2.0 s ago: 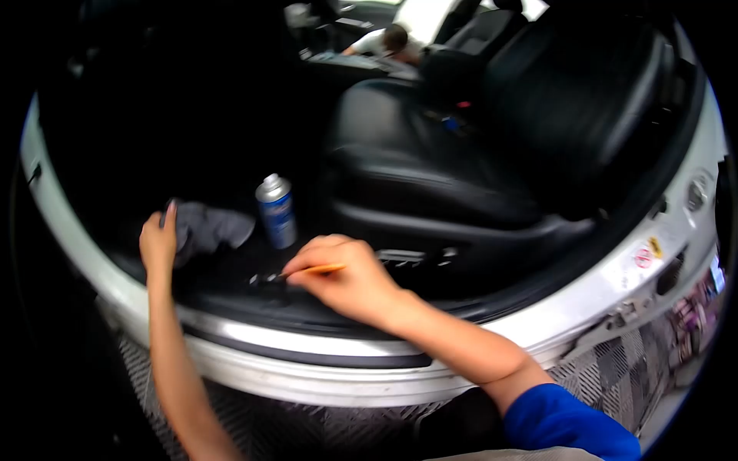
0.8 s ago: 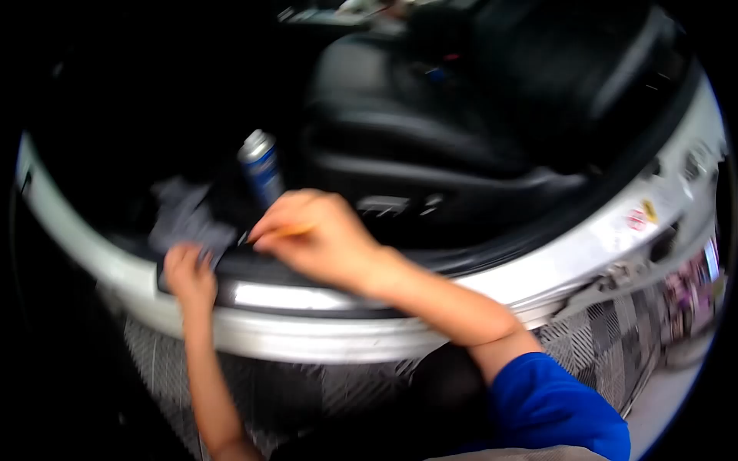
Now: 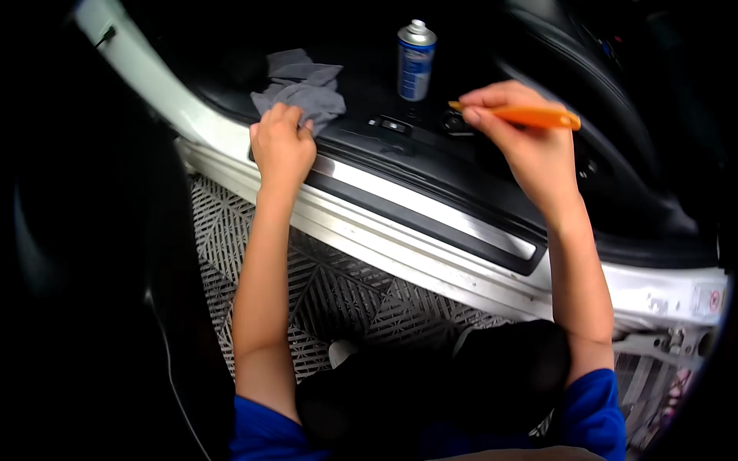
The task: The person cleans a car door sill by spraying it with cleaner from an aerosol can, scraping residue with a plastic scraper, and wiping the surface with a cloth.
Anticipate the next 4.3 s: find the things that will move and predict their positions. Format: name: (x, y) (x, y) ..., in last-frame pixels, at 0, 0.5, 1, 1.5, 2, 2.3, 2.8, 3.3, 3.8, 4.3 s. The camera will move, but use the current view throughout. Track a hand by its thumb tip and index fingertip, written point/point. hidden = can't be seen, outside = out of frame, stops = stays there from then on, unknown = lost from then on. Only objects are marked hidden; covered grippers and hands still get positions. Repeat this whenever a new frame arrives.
gray cloth: (300, 90) (375, 108) (366, 104) (376, 103) (359, 87) (355, 85) (360, 90) (370, 76) (335, 102) (255, 92)
orange plastic scraper: (519, 115) (531, 106) (533, 119) (488, 108) (448, 111) (445, 117) (444, 123) (453, 103) (472, 81) (519, 110)
left hand: (306, 122)/(302, 118) (413, 143)/(407, 137) (365, 115)/(357, 118) (352, 83)/(374, 75) (392, 109)/(385, 97) (390, 102)/(385, 100) (369, 93)/(374, 82) (362, 84)/(355, 43) (408, 119)/(395, 85) (213, 65)/(228, 78)
right hand: (471, 113)/(468, 105) (482, 106)/(482, 98) (489, 126)/(488, 119) (458, 93)/(449, 95) (401, 109)/(402, 114) (397, 123)/(402, 122) (400, 125)/(401, 120) (407, 105)/(398, 105) (440, 62)/(415, 64) (486, 90)/(469, 89)

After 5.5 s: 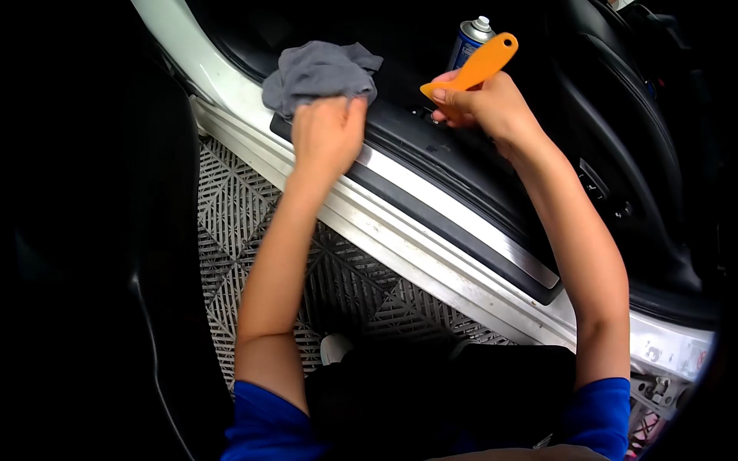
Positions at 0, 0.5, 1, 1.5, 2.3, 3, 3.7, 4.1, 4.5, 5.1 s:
gray cloth: (321, 74) (299, 72) (300, 71) (301, 71) (300, 72) (353, 97) (412, 118) (399, 104) (504, 167) (544, 180)
orange plastic scraper: (473, 69) (410, 66) (410, 70) (406, 70) (399, 70) (485, 65) (557, 101) (554, 106) (579, 123) (688, 289)
left hand: (365, 95)/(349, 116) (338, 78)/(328, 105) (340, 78)/(329, 100) (340, 80)/(332, 100) (340, 80)/(333, 101) (422, 138)/(399, 160) (473, 166)/(440, 178) (457, 153)/(430, 167) (557, 271)/(547, 260) (582, 276)/(570, 264)
right hand: (431, 91)/(436, 87) (396, 99)/(404, 103) (402, 103)/(411, 107) (401, 104)/(412, 105) (402, 102)/(406, 103) (463, 94)/(463, 87) (517, 114)/(520, 109) (562, 104)/(565, 101) (579, 84)/(572, 79) (689, 267)/(690, 254)

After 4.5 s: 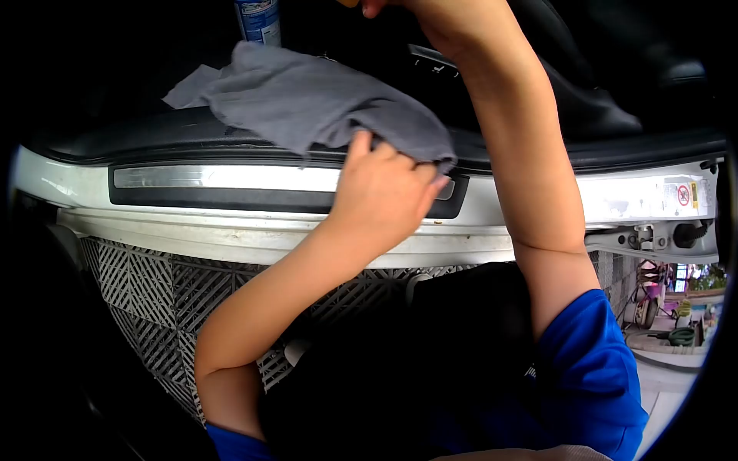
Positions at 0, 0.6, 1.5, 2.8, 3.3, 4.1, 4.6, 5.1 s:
gray cloth: (317, 104) (373, 92) (411, 92) (415, 96) (426, 91) (420, 96) (454, 93) (468, 96)
orange plastic scraper: (348, 2) (629, 131) (626, 161) (610, 154) (621, 163) (632, 177) (627, 158) (621, 160)
left hand: (440, 180)/(423, 173) (478, 171)/(457, 163) (489, 144)/(456, 146) (481, 132)/(476, 131) (472, 127)/(476, 128) (522, 160)/(498, 158) (513, 124)/(496, 127) (505, 123)/(487, 128)
right hand: outside (618, 107)/(612, 92) (634, 154)/(626, 131) (619, 148)/(614, 126) (627, 161)/(626, 137) (623, 157)/(623, 153) (634, 169)/(636, 145) (629, 166)/(630, 142)

